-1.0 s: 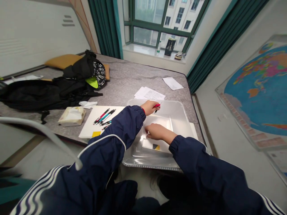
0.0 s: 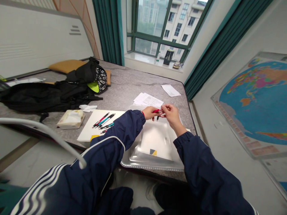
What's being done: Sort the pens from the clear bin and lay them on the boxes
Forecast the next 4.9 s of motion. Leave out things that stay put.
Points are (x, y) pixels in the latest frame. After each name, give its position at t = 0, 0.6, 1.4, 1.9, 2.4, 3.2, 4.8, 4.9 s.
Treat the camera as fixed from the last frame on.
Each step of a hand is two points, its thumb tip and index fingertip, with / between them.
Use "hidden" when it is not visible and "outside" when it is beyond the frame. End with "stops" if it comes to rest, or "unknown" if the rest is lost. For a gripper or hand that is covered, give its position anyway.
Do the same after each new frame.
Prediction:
red pen with black grip: (156, 112) (155, 111) (153, 104) (154, 104) (153, 103) (149, 99) (155, 117) (154, 116)
left hand: (161, 115)/(159, 117) (158, 114)/(157, 116) (159, 106)/(160, 105) (160, 107)/(161, 107) (160, 105)/(161, 105) (150, 103)/(154, 101) unknown
right hand: (161, 105)/(162, 107) (158, 108)/(159, 110) (162, 107)/(162, 110) (166, 108)/(167, 108) (159, 110)/(159, 109) (160, 111)/(159, 109) (159, 118)/(157, 116) (158, 118)/(156, 116)

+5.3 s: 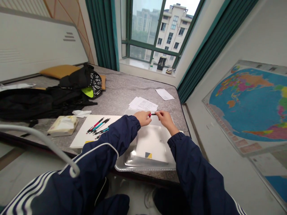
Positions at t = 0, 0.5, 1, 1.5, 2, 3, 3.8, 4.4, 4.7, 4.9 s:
red pen with black grip: (151, 115) (150, 115) (152, 115) (152, 116) (151, 117) (151, 116) (152, 118) (152, 118) (152, 116) (148, 109)
left hand: (149, 118)/(149, 117) (151, 117)/(151, 119) (151, 117)/(152, 118) (152, 117)/(152, 119) (151, 118)/(152, 119) (151, 118)/(151, 119) (153, 123)/(154, 123) (153, 122)/(152, 121) (152, 120)/(151, 120) (152, 113)/(150, 114)

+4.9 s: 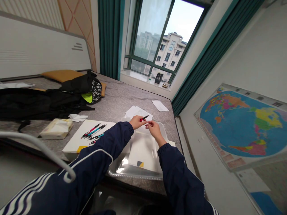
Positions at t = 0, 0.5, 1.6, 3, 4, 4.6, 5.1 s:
red pen with black grip: (143, 119) (140, 117) (139, 114) (142, 115) stops
left hand: (147, 123)/(145, 123) (146, 114)/(146, 119) (139, 108)/(145, 110) (140, 108)/(145, 109) (142, 109)/(148, 112) stops
right hand: (149, 126)/(148, 123) (149, 122)/(148, 122) (146, 122)/(147, 122) (148, 121)/(150, 120) (150, 118)/(149, 122) stops

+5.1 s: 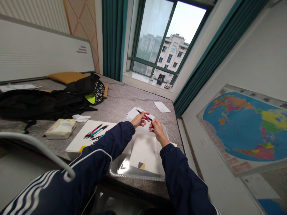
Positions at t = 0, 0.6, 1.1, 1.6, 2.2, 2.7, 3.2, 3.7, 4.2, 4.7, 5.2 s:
red pen with black grip: (144, 115) (127, 110) (108, 137) (107, 141) (105, 145) stops
clear plastic bin: (142, 150) (142, 150) (146, 148) (151, 143) (153, 112) (153, 116) (153, 120) stops
flat white box with yellow tabs: (95, 137) (95, 137) (95, 137) (95, 137) (106, 138) (107, 138) (109, 141) (110, 144) (107, 143) stops
left hand: (145, 111)/(150, 114) (131, 111)/(127, 118) (113, 139)/(116, 136) (115, 140)/(117, 138) (94, 129)/(90, 125) (96, 133)/(94, 127) (96, 134)/(95, 128) (97, 136)/(96, 131) (124, 167)/(129, 148) (127, 169)/(136, 160) (119, 154)/(122, 149)
right hand: (152, 120)/(152, 123) (147, 126)/(148, 125) (160, 130)/(161, 128) (169, 151)/(169, 153) (156, 120)/(157, 120) unknown

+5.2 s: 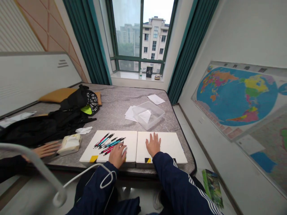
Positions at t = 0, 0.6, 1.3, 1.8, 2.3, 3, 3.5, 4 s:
red pen with black grip: (119, 146) (119, 146) (118, 145) (122, 146) (133, 147) (133, 147) stops
left hand: (125, 151)/(127, 147) (121, 148)/(120, 145) (121, 147)/(121, 145) (125, 146)/(125, 145) (134, 147)/(134, 146) (135, 148)/(135, 144) (135, 147)/(134, 146) (135, 147)/(134, 146)
right hand: (148, 139)/(151, 134) (148, 142)/(149, 136) (149, 141)/(150, 136) (149, 140)/(150, 136) (143, 139)/(142, 145) (138, 141)/(140, 148) stops

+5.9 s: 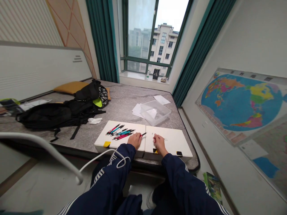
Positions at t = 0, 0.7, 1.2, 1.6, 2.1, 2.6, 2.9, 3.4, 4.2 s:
right hand: (155, 133)/(153, 138) (145, 135)/(146, 142) (148, 134)/(148, 140) (148, 134)/(148, 141) (148, 134)/(148, 141) (147, 134)/(147, 140) (147, 135)/(147, 140) (147, 136)/(146, 138) (146, 139)/(148, 136)

